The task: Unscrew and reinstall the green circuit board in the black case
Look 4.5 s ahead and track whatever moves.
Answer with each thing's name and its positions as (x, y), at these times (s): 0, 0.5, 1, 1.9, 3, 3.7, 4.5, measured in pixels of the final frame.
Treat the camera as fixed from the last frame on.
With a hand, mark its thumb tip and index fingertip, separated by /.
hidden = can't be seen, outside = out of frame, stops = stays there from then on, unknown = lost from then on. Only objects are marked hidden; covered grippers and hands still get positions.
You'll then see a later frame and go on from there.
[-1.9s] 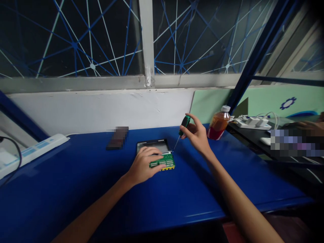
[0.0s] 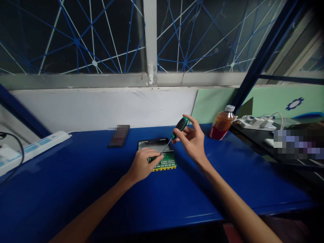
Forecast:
green and black screwdriver: (177, 131) (183, 128) (178, 131) (175, 132) stops
left hand: (163, 156)/(164, 160) (162, 156)/(164, 157) (159, 153)/(162, 154) (161, 156)/(160, 158) (157, 152)/(162, 152) (157, 153)/(162, 152) (157, 151)/(161, 149)
right hand: (177, 131)/(184, 114) (182, 128)/(189, 113) (176, 134)/(180, 118) (175, 135)/(176, 120) (173, 137)/(174, 121) stops

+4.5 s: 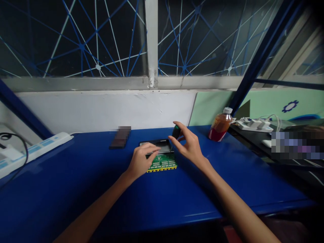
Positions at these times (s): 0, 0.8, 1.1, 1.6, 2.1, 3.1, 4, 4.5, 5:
right hand: (173, 137)/(174, 123) (173, 138)/(174, 122) (173, 139)/(175, 122) (174, 136)/(175, 121) (172, 136)/(173, 122) (167, 141)/(168, 124) (170, 140)/(172, 123) stops

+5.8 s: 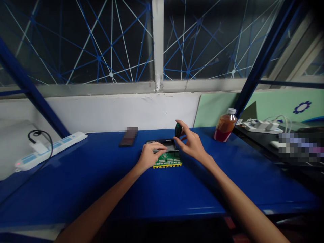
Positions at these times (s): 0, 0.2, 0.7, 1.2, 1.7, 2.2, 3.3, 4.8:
green and black screwdriver: (178, 133) (178, 133) (177, 133) (177, 133) (177, 134) (178, 134) (184, 130) (155, 135)
left hand: (166, 150)/(168, 150) (166, 149)/(168, 150) (165, 148)/(166, 150) (166, 149)/(166, 152) (167, 148)/(167, 151) (164, 143)/(163, 149) (163, 142)/(163, 147) (158, 150)/(158, 152)
right hand: (177, 138)/(178, 121) (177, 139)/(178, 121) (176, 140)/(176, 122) (176, 139)/(177, 121) (176, 138)/(177, 122) (176, 137)/(178, 122) (180, 132)/(192, 120) (156, 140)/(154, 123)

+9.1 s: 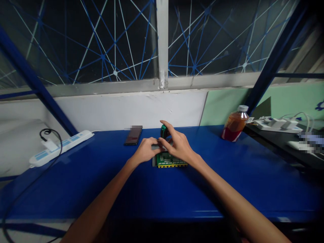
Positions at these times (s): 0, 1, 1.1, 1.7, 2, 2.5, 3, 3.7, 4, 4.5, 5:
green and black screwdriver: (164, 134) (162, 133) (162, 133) (162, 133) (163, 133) (194, 122) (200, 141) stops
green circuit board with yellow ports on black base plate: (171, 159) (171, 160) (171, 159) (171, 159) (171, 159) (171, 158) (173, 159) (172, 155) (172, 154) (170, 149) (168, 147)
left hand: (163, 148)/(164, 148) (162, 148)/(166, 149) (162, 148)/(165, 150) (161, 148)/(165, 150) (162, 148)/(164, 150) (165, 154)/(167, 148) (169, 173)/(170, 154) (169, 164)/(168, 154) (166, 157)/(167, 153) (154, 153)/(155, 145) (154, 152)/(153, 151)
right hand: (164, 139)/(161, 121) (164, 139)/(161, 122) (163, 139)/(161, 122) (163, 141)/(163, 122) (161, 140)/(163, 123) (190, 122)/(197, 109) (192, 144)/(192, 133) (187, 146)/(189, 142) (187, 162)/(184, 152) (184, 150)/(182, 149) (182, 146)/(183, 148)

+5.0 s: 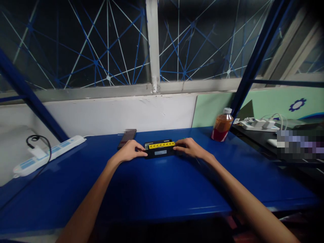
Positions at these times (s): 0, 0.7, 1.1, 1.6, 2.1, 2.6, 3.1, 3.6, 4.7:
left hand: (148, 155)/(146, 154) (147, 150)/(144, 155) (147, 147)/(144, 152) (147, 144)/(145, 149) (147, 148)/(145, 150) (147, 148)/(144, 152) (154, 160)/(152, 145) (149, 157)/(150, 145) (147, 157)/(149, 142)
right hand: (174, 148)/(175, 150) (173, 144)/(176, 149) (172, 141)/(174, 146) (169, 153)/(173, 141) (168, 155)/(170, 141) (169, 156)/(170, 145) (172, 160)/(170, 142) (170, 157)/(170, 144) (170, 157)/(170, 143)

